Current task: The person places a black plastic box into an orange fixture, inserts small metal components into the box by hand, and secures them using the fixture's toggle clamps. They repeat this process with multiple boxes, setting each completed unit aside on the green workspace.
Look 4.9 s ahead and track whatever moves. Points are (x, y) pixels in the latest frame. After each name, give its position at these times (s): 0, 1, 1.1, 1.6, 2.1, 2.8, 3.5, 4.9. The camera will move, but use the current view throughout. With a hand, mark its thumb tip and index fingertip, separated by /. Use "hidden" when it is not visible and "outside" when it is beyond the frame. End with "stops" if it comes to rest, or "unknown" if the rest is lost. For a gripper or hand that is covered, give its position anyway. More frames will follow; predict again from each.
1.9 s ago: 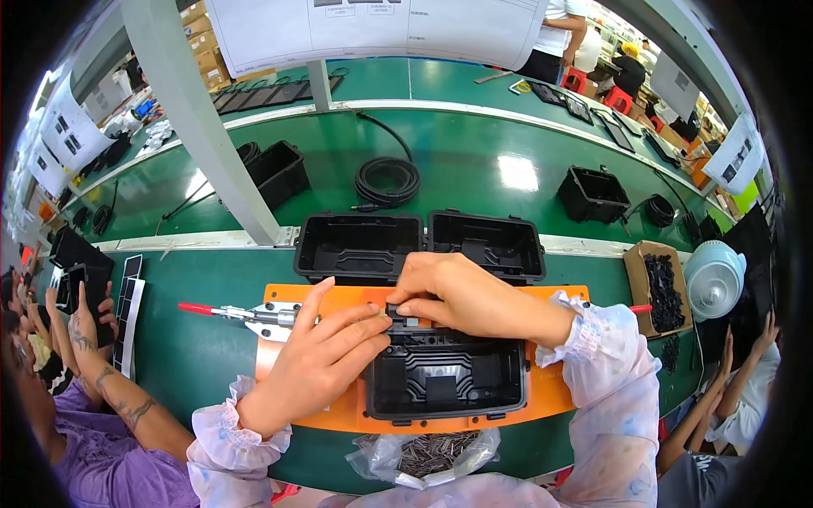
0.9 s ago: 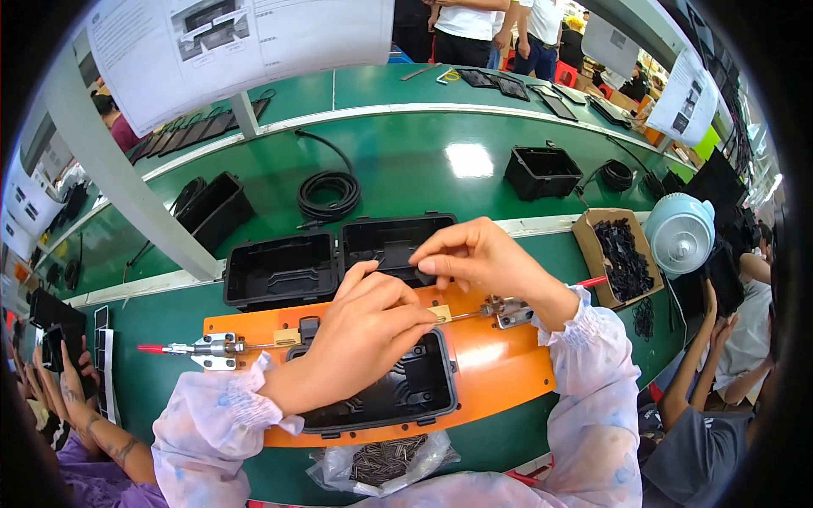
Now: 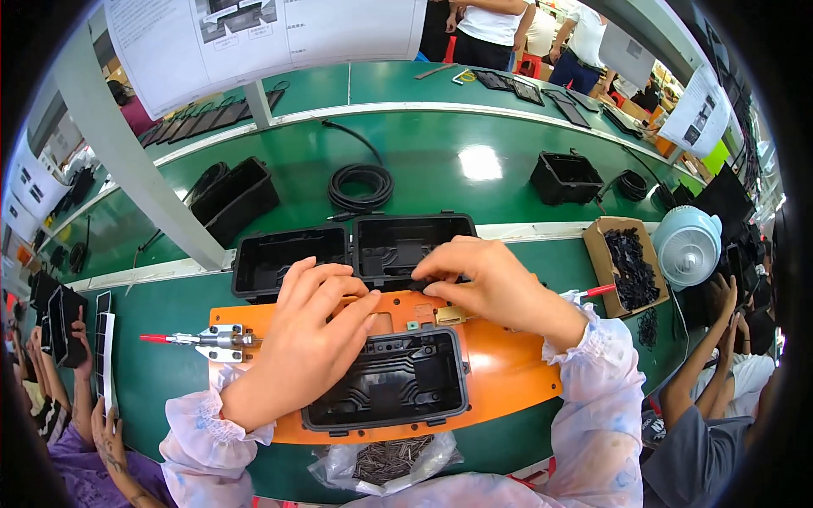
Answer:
small black plastic latch: (420, 284) (424, 317) stops
left hand: (364, 326)/(373, 297) (401, 330)/(411, 292) (410, 333)/(420, 282) (421, 344)/(433, 272) (410, 349)/(425, 308) (412, 359)/(437, 327) (426, 363)/(438, 333) (147, 300)/(126, 267)
right hand: (429, 294)/(419, 278) (429, 315)/(421, 315) (428, 313)/(420, 309) (586, 246)/(579, 241) (619, 264)/(614, 256) (609, 253)/(590, 253) (634, 217)/(612, 253) (435, 362)/(419, 286)

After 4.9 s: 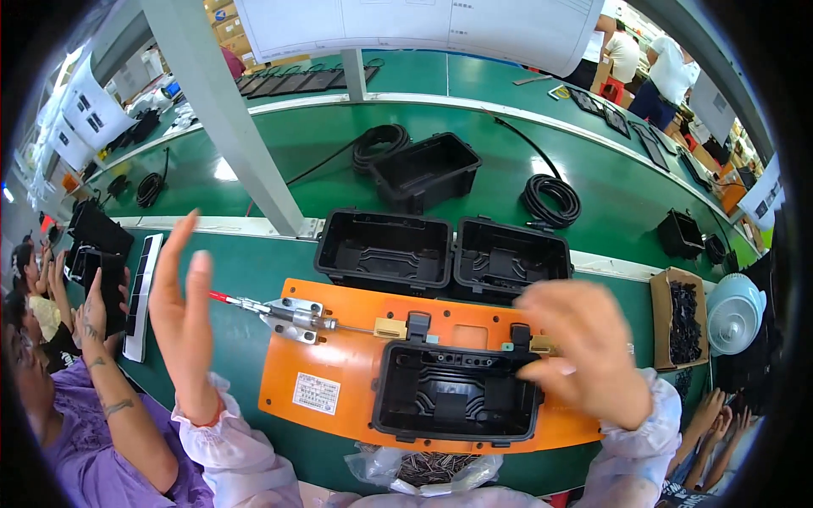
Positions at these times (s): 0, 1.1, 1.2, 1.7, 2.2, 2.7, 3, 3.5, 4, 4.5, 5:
black plastic box: (457, 394) (457, 394) (457, 394) (457, 394) (457, 394) (457, 394) (457, 394) (450, 388) (452, 387) (650, 280) (534, 178)
black plastic box: (426, 173) (426, 173) (426, 173) (426, 173) (426, 173) (426, 173) (426, 173) (509, 182) (503, 179) (449, 175) (473, 386)
red-handled toggle clamp lever: (216, 296) hidden hidden (334, 330) (320, 309) (211, 289) (214, 288) (205, 295) stops
red-handled toggle clamp lever: hidden (609, 344) (609, 344) (609, 344) (646, 338) (671, 333) (653, 347) (661, 347) stops
left hand: (210, 259)/(189, 217) (342, 333)/(357, 306) (339, 333)/(352, 298) (332, 325)/(344, 296) (319, 308)/(328, 284) (178, 260)/(185, 236) (194, 272)/(207, 277) (485, 199)/(476, 175) (495, 183)/(486, 174) (397, 209)/(403, 185) (408, 451)/(426, 430)
right hand: (517, 379)/(525, 303) (438, 374)/(416, 348) (438, 376)/(415, 346) (440, 370)/(415, 345) (548, 334)/(553, 304) (700, 285)/(697, 261) (667, 314)/(664, 309) (459, 446)/(465, 435) (458, 451)/(458, 423) (668, 314)/(674, 298) (538, 190)/(538, 180)

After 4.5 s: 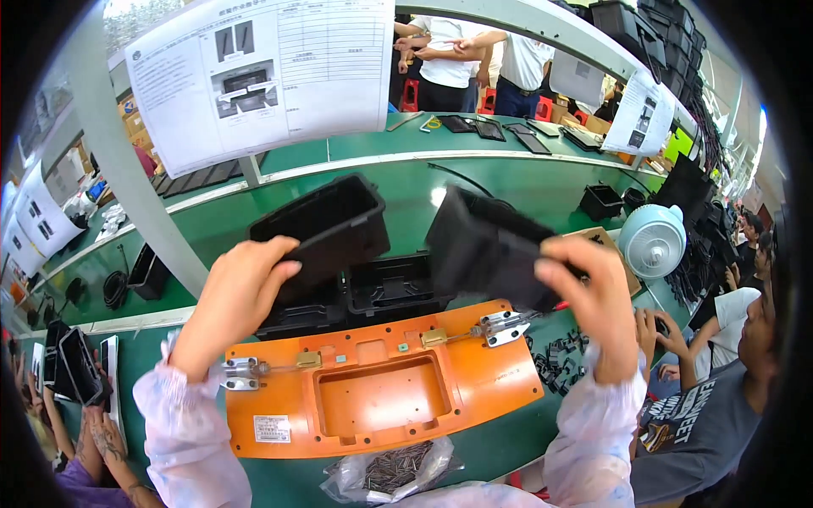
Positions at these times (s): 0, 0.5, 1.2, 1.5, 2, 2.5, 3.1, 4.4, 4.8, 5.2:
black plastic box: (495, 251) (416, 210) (459, 211) stops
black plastic box: (320, 234) (380, 381) (383, 395) stops
small black plastic latch: hidden hidden hidden hidden hidden hidden hidden (328, 308) (330, 338) (337, 352)
left hand: (290, 269)/(291, 250) (354, 450)/(358, 426) (354, 455)/(360, 420) (352, 452)/(358, 418) (354, 451)/(359, 420) (355, 450)/(362, 416) (379, 460)/(383, 420) (308, 389)/(308, 369) (308, 390)/(306, 370) (322, 389)/(330, 366)
right hand: (539, 271)/(541, 256) (424, 219)/(422, 210) (598, 304)/(600, 297) (543, 349)/(551, 339) (577, 322)/(572, 325) (572, 333)/(577, 325) (589, 307)/(583, 312) (331, 325)/(322, 321) (330, 359)/(326, 355) (330, 354)/(327, 348)

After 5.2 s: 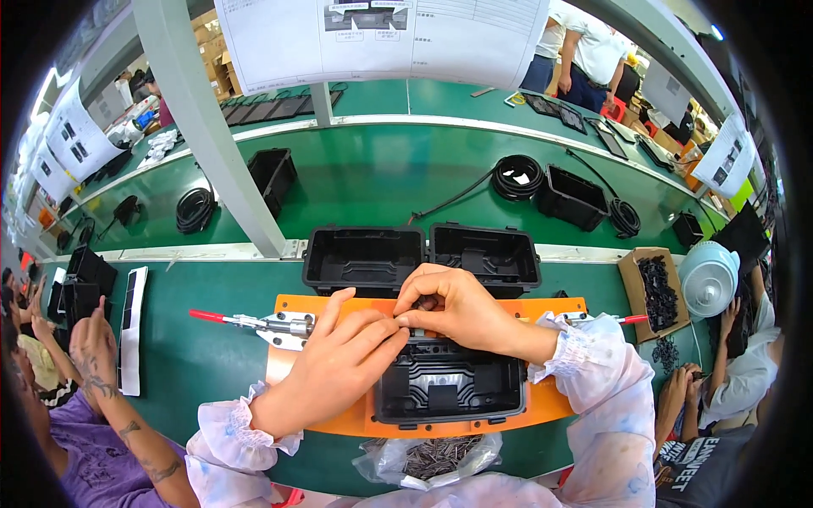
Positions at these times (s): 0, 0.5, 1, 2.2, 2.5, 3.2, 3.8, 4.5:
small black plastic latch: hidden hidden (511, 312) (532, 294) (539, 274) (484, 307) (501, 286) hidden
left hand: (385, 359)/(400, 335) (391, 354)/(411, 326) (391, 373)/(397, 338) (382, 364)/(403, 336) (385, 364)/(402, 335) (402, 363)/(416, 335) (410, 359)/(419, 332) (472, 354)/(491, 327)
right hand: (400, 320)/(397, 313) (450, 301)/(436, 282) (514, 292)/(491, 289) (537, 309)/(523, 283) (538, 280)/(531, 268) (484, 316)/(489, 308) (501, 283)/(503, 275) (487, 315)/(485, 310)

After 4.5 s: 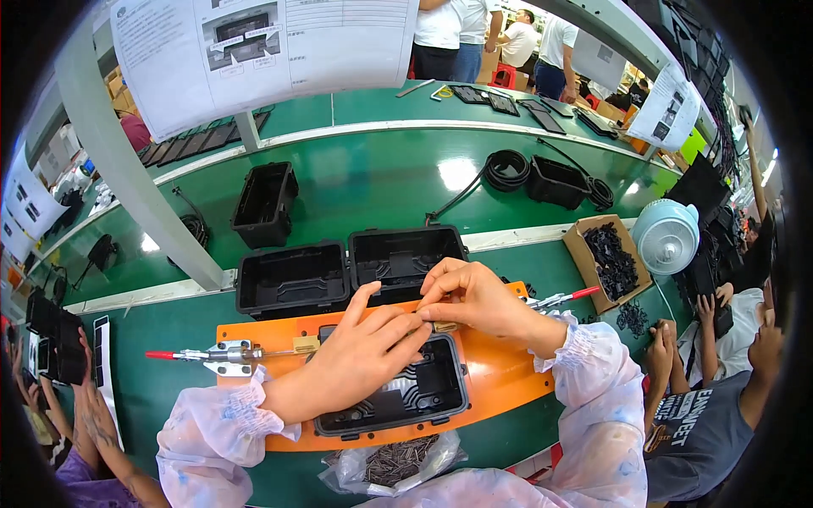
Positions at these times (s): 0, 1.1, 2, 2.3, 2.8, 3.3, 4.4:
black plastic box: (266, 203) (266, 203) (266, 203) (266, 203) (266, 203) (325, 195) (292, 234)
left hand: (412, 356)/(424, 327) (422, 358)/(434, 334) (318, 269)/(317, 251) (302, 263)/(300, 248) (288, 241)/(284, 234) (341, 229)/(339, 211) (246, 277)/(257, 270)
right hand: (422, 316)/(421, 311) (416, 471)/(410, 459) (411, 469)/(390, 465) (413, 469)/(406, 460) (406, 469)/(397, 465) (320, 342)/(311, 335) (470, 334)/(453, 320)

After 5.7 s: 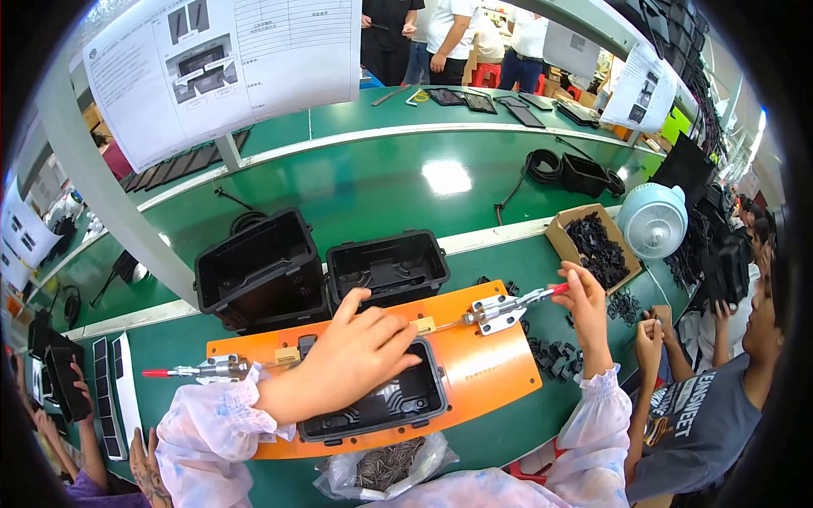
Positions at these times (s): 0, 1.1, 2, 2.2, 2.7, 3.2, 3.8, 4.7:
black plastic box: (372, 391) (372, 391) (372, 391) (372, 391) (372, 391) (372, 391) (372, 391) (459, 186)
black plastic box: (260, 271) (260, 271) (260, 271) (260, 271) (260, 271) (260, 271) (260, 271) (264, 325)
red-handled toggle clamp lever: (155, 373) (155, 373) (142, 367) (182, 359) (242, 361) (176, 355) (167, 363) (149, 380)
red-handled toggle clamp lever: (559, 288) (469, 318) (484, 307) (484, 307) (513, 294) (538, 282) (550, 287) hidden
left hand: (408, 361)/(415, 330) (395, 379)/(405, 346) (123, 358)/(121, 333) (194, 360)/(179, 328) (245, 367)/(237, 333) (184, 351)/(169, 331) (157, 331)/(147, 310) (254, 387)/(261, 364)
right hand: (571, 271)/(562, 263) (450, 328)/(439, 287) (350, 380)/(324, 363) (346, 378)/(323, 364) (408, 340)/(371, 294) (557, 237)/(549, 212) (468, 375)/(464, 351) (485, 188)/(484, 178)

